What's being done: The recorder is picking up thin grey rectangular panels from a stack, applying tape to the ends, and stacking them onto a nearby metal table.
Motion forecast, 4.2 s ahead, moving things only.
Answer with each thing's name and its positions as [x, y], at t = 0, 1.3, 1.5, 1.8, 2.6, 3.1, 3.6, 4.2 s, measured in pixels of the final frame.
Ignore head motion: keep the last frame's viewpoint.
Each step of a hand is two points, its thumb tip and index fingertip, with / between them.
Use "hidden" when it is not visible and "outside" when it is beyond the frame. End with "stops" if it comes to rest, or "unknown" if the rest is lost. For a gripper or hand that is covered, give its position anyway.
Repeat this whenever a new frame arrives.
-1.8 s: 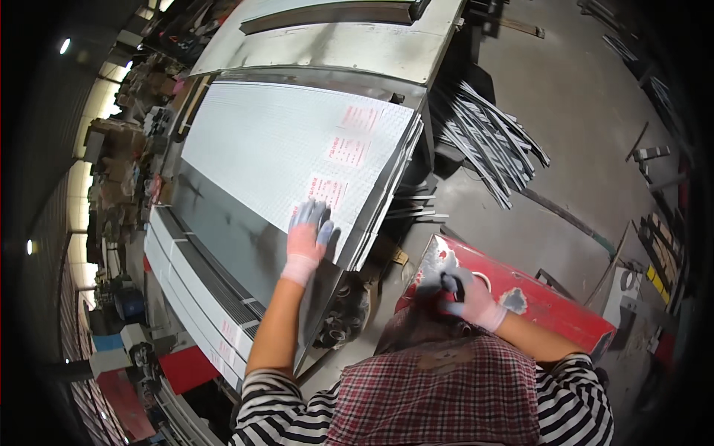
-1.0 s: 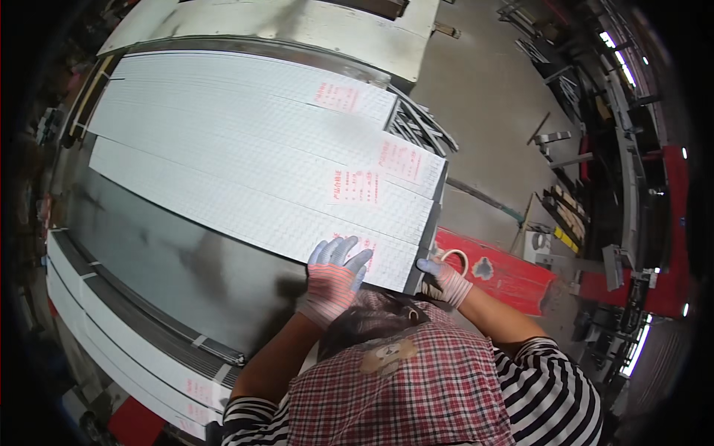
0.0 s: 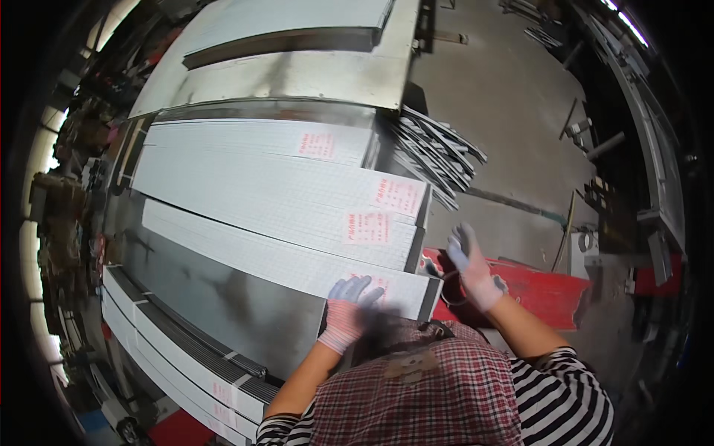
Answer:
bundle of thin grey panels: [279, 260] [285, 257] [289, 260] [299, 263] [299, 263] [294, 266] [285, 257] [276, 256]
roll of white tape: [455, 289] [462, 286] [463, 286] [471, 264] [399, 238] [419, 242] [396, 293] [414, 238]
left hand: [374, 307]/[380, 289] [382, 306]/[384, 289] [380, 306]/[383, 287] [431, 313]/[417, 290] [389, 302]/[392, 309] [395, 263]/[396, 250] [399, 305]/[391, 300] [419, 279]/[399, 271]
right hand: [445, 247]/[456, 227] [438, 272]/[439, 246] [475, 310]/[470, 296] [482, 288]/[475, 277] [403, 245]/[394, 239] [414, 313]/[396, 284] [406, 305]/[395, 271] [413, 252]/[410, 245]

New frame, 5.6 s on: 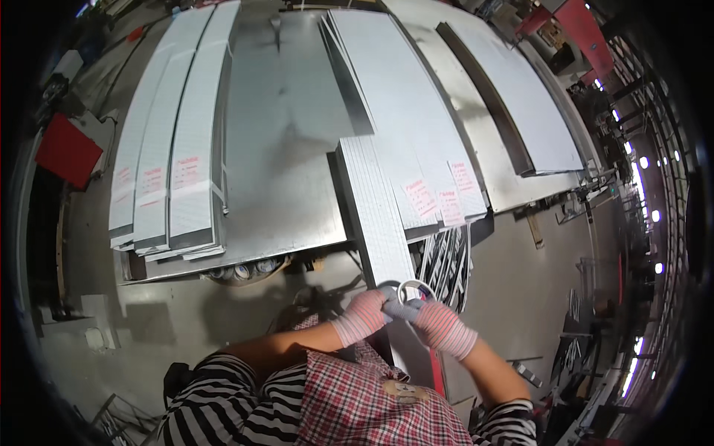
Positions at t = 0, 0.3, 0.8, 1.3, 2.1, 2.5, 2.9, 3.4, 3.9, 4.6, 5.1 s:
bundle of thin grey panels: [387, 256] [388, 261] [364, 240] [380, 244] [378, 236] [385, 249] [405, 351] [404, 420] outside [295, 393] [299, 397]
roll of white tape: [415, 298] [426, 259] [396, 278] [375, 295] [428, 264] [423, 288] hidden hidden hidden hidden hidden
left hand: [403, 315]/[393, 302] [365, 292]/[361, 295] [350, 268]/[355, 264] [371, 300]/[372, 289] [410, 284]/[403, 267] [391, 300]/[381, 298] [411, 386]/[435, 374] outside/[432, 438] [319, 443]/[359, 405] [279, 419]/[276, 370] [286, 426]/[276, 384]
right hand: [419, 321]/[390, 300] [421, 263]/[420, 258] [366, 311]/[391, 278] [376, 305]/[399, 278] [423, 267]/[426, 262] [389, 315]/[407, 289] [405, 415]/[416, 404] [424, 445]/[431, 440] outside [297, 419]/[320, 378] [304, 415]/[326, 378]

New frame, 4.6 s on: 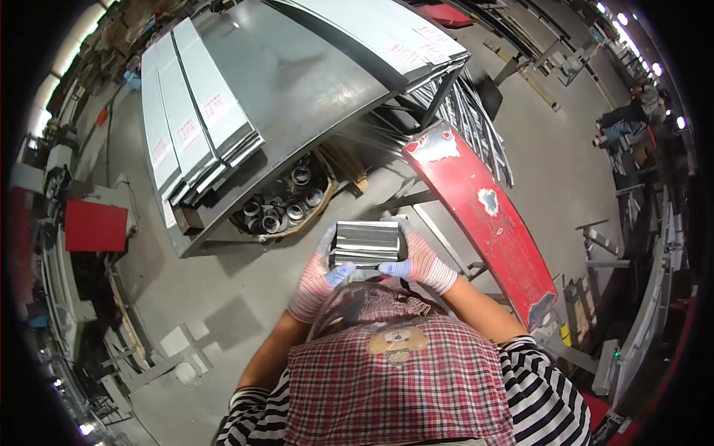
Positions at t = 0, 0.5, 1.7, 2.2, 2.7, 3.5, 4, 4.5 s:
bundle of thin grey panels: [367, 243] [375, 246] [395, 263] [376, 261] [378, 265] [404, 255] [543, 223] [512, 228]
left hand: [358, 271]/[339, 222] [367, 271]/[341, 226] [390, 298]/[365, 230] [347, 243]/[357, 237] [345, 245]/[355, 243] [387, 266]/[361, 227] [513, 209]/[548, 205] [477, 224]/[484, 199]
right hand: [380, 272]/[386, 219] [385, 265]/[393, 219] [412, 283]/[401, 221] [391, 234]/[375, 239] [375, 246]/[366, 247] [480, 201]/[456, 196] [617, 330]/[616, 321] [543, 338]/[532, 333]

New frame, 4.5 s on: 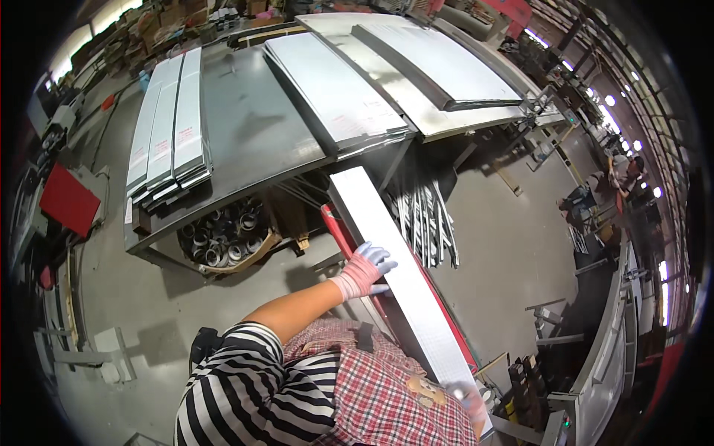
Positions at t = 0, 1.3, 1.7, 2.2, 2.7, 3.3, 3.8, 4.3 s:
bundle of thin grey panels: [411, 290] [375, 236] [375, 236] [375, 236] [375, 236] [375, 236] [372, 231] [367, 226]
roll of white tape: hidden [357, 149] [372, 147] [362, 167] [373, 149] [371, 181] [371, 181] [320, 155]
left hand: [382, 286]/[391, 263] [338, 145]/[353, 155] [362, 157]/[361, 149] [348, 165]/[352, 176] [360, 159]/[360, 155] [331, 197]/[326, 203] [341, 225]/[347, 217] [320, 199]/[325, 202]
right hand: [448, 406]/[438, 401] [364, 162]/[358, 148] [365, 169]/[371, 156] [370, 163]/[362, 174] [367, 168]/[368, 157] [371, 186]/[369, 185] [344, 216]/[360, 190] [340, 210]/[353, 185]

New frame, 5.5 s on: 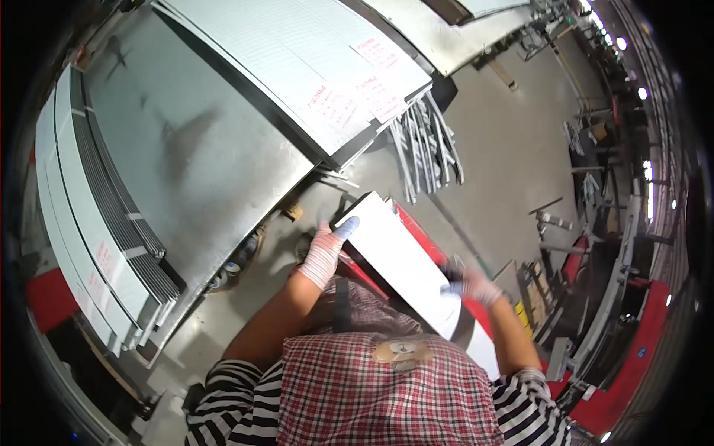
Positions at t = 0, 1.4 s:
bundle of thin grey panels: [418, 279] [83, 157]
roll of white tape: [455, 274] [178, 267]
left hand: [356, 222]/[333, 208] [181, 203]/[174, 185]
right hand: [442, 293]/[440, 264] [209, 245]/[217, 225]

